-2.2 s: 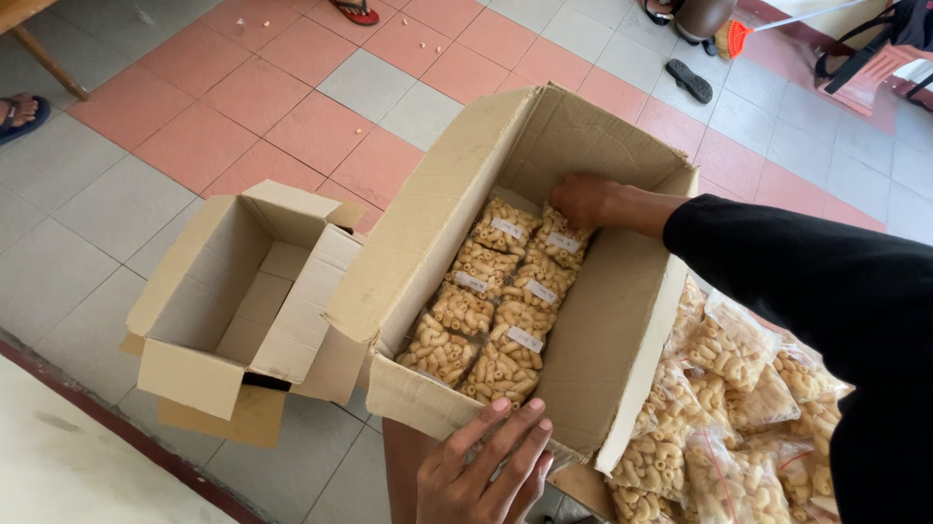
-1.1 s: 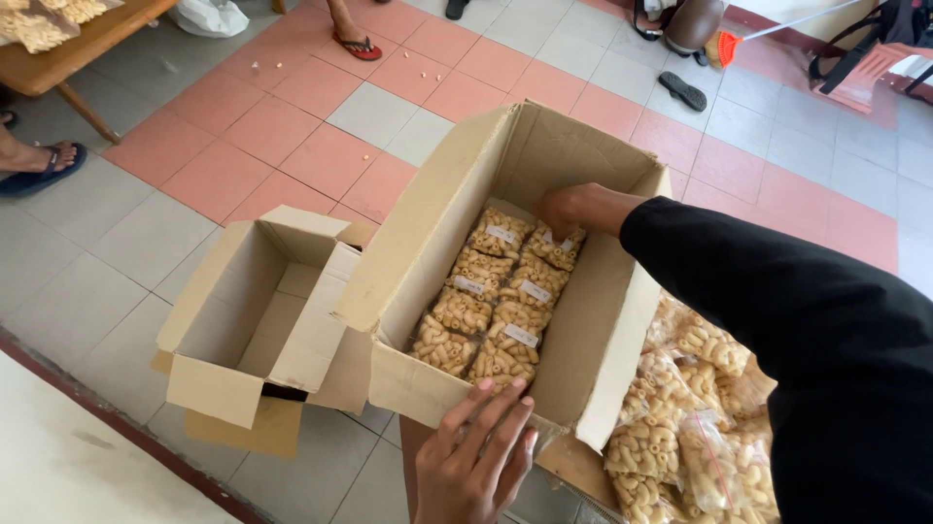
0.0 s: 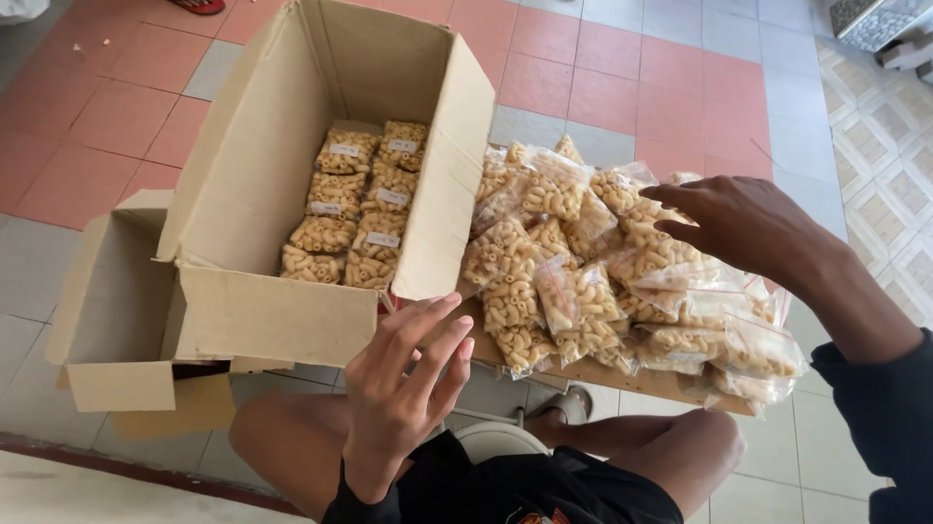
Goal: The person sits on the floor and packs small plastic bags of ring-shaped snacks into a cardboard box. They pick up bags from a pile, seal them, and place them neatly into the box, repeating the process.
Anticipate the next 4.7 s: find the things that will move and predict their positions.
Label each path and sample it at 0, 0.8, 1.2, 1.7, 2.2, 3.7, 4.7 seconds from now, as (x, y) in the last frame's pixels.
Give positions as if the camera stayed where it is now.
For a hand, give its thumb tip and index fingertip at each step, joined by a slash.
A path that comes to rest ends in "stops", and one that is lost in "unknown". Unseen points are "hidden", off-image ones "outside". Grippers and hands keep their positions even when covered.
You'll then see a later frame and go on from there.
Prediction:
clear zip bag of snacks: (652, 255) (654, 269) (661, 252) (654, 261) (530, 390) (512, 428) (519, 424)
left hand: (467, 338)/(470, 321) (520, 340)/(523, 327) (508, 344)/(509, 330) (529, 343)/(523, 298) (513, 377)/(527, 358) (503, 376)/(505, 380) (511, 380)/(485, 397)
right hand: (660, 230)/(641, 196) (685, 286)/(667, 254) (712, 261)/(706, 255) (719, 248)/(709, 216) (560, 365)/(559, 350) (523, 390)/(526, 384) (515, 394)/(518, 389)

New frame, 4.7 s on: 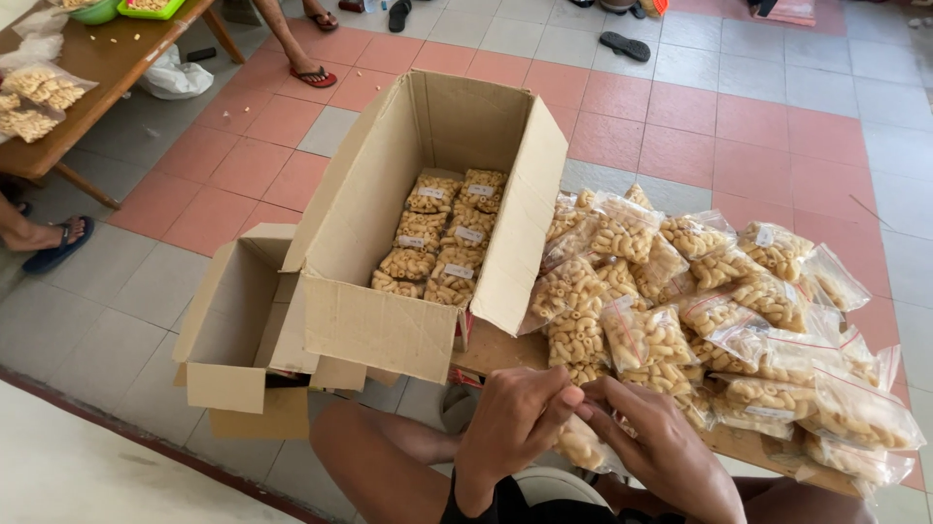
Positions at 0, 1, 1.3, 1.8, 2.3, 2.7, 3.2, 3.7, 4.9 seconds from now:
left hand: (575, 393)/(549, 412) (586, 394)/(560, 415) (589, 396)/(557, 414) (576, 393)/(573, 398) (583, 390)/(579, 390) (591, 389)/(573, 400) (567, 392)/(571, 393) (575, 393)/(578, 393) (582, 387)/(583, 391)
right hand: (578, 413)/(581, 411) (582, 415)/(580, 408) (585, 411)/(599, 425) (589, 416)/(596, 406) (589, 409)/(586, 400) (586, 407)/(594, 395) (585, 409)/(582, 408) (582, 423)/(600, 405) (598, 394)/(596, 396)

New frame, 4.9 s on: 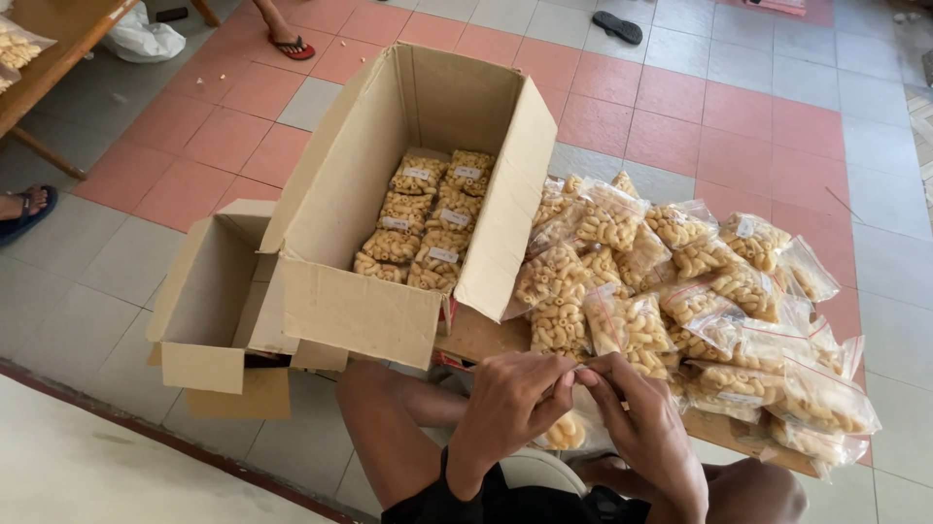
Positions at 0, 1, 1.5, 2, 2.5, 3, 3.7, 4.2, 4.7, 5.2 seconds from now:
clear zip bag of snacks: (569, 428) (565, 422) (548, 411) (549, 394) (569, 422) (552, 434) (553, 442) (561, 442) (553, 439) (548, 436)
left hand: (572, 373)/(572, 377) (554, 373)/(557, 374) (554, 367)/(558, 362) (551, 357)/(550, 340) (555, 379)/(554, 386) (557, 387)/(555, 384) (552, 386)/(546, 392) (560, 386)/(559, 391) (566, 394)/(562, 397) (560, 383)/(549, 381)
right hand: (586, 379)/(583, 381) (575, 379)/(576, 377) (559, 382)/(568, 371) (553, 367)/(560, 357) (566, 390)/(591, 413) (554, 399)/(564, 397) (562, 400)/(570, 410) (570, 401)/(570, 398) (563, 404)/(579, 411) (562, 400)/(564, 394)

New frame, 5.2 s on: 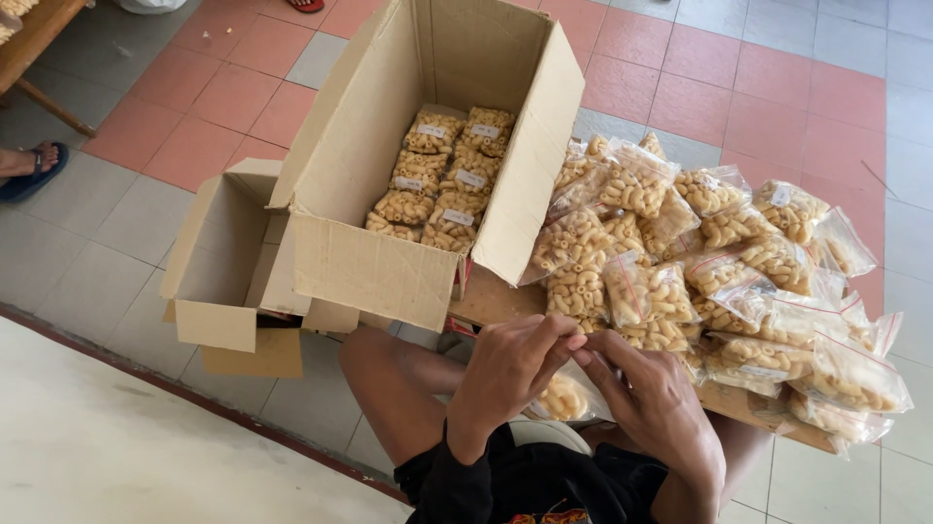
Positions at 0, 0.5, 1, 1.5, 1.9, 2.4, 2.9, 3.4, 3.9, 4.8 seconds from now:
clear zip bag of snacks: (564, 396) (572, 392) (557, 392) (551, 407) (542, 415) (534, 403) (529, 399) (523, 400) (561, 412) (570, 423)
left hand: (579, 342)/(567, 340) (574, 344)/(551, 357) (577, 336)/(534, 367) (577, 366)/(536, 370) (567, 360)/(529, 367) (552, 347)/(523, 360) (542, 347)/(519, 362) (525, 348)/(509, 366) (565, 409)/(554, 388) (574, 373)/(538, 391)
right hand: (580, 361)/(581, 354) (557, 378)/(582, 390) (548, 388)/(568, 396) (549, 389)/(565, 405) (547, 388)/(561, 401) (537, 384)/(555, 398) (530, 390)/(547, 402) (528, 396)/(552, 410) (574, 401)/(612, 422) (579, 391)/(600, 406)

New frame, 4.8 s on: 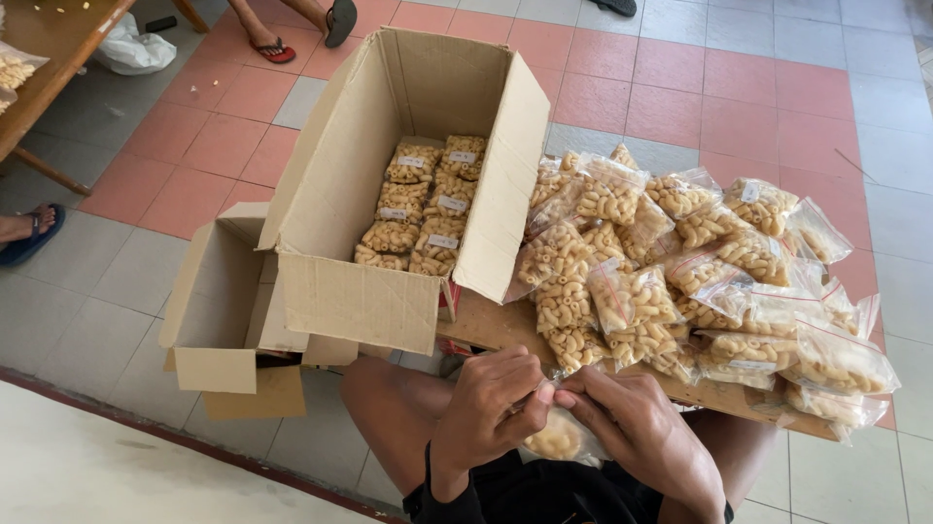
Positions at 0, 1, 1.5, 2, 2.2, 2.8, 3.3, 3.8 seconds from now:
clear zip bag of snacks: (554, 434) (546, 416) (533, 428) (521, 428) (515, 399) (522, 408) (566, 395) (544, 398)
left hand: (551, 383)/(521, 405) (529, 381)/(526, 396) (511, 365)/(498, 396) (482, 365)/(494, 396) (477, 362)/(487, 393) (443, 366)/(478, 397) (541, 368)/(554, 356) (546, 371)/(551, 374)
right hand: (560, 401)/(584, 414) (535, 422)/(560, 424) (526, 417)/(571, 427) (522, 425)/(561, 432) (521, 426)/(560, 436) (533, 426)/(550, 435) (573, 399)/(566, 381) (567, 391)/(571, 381)

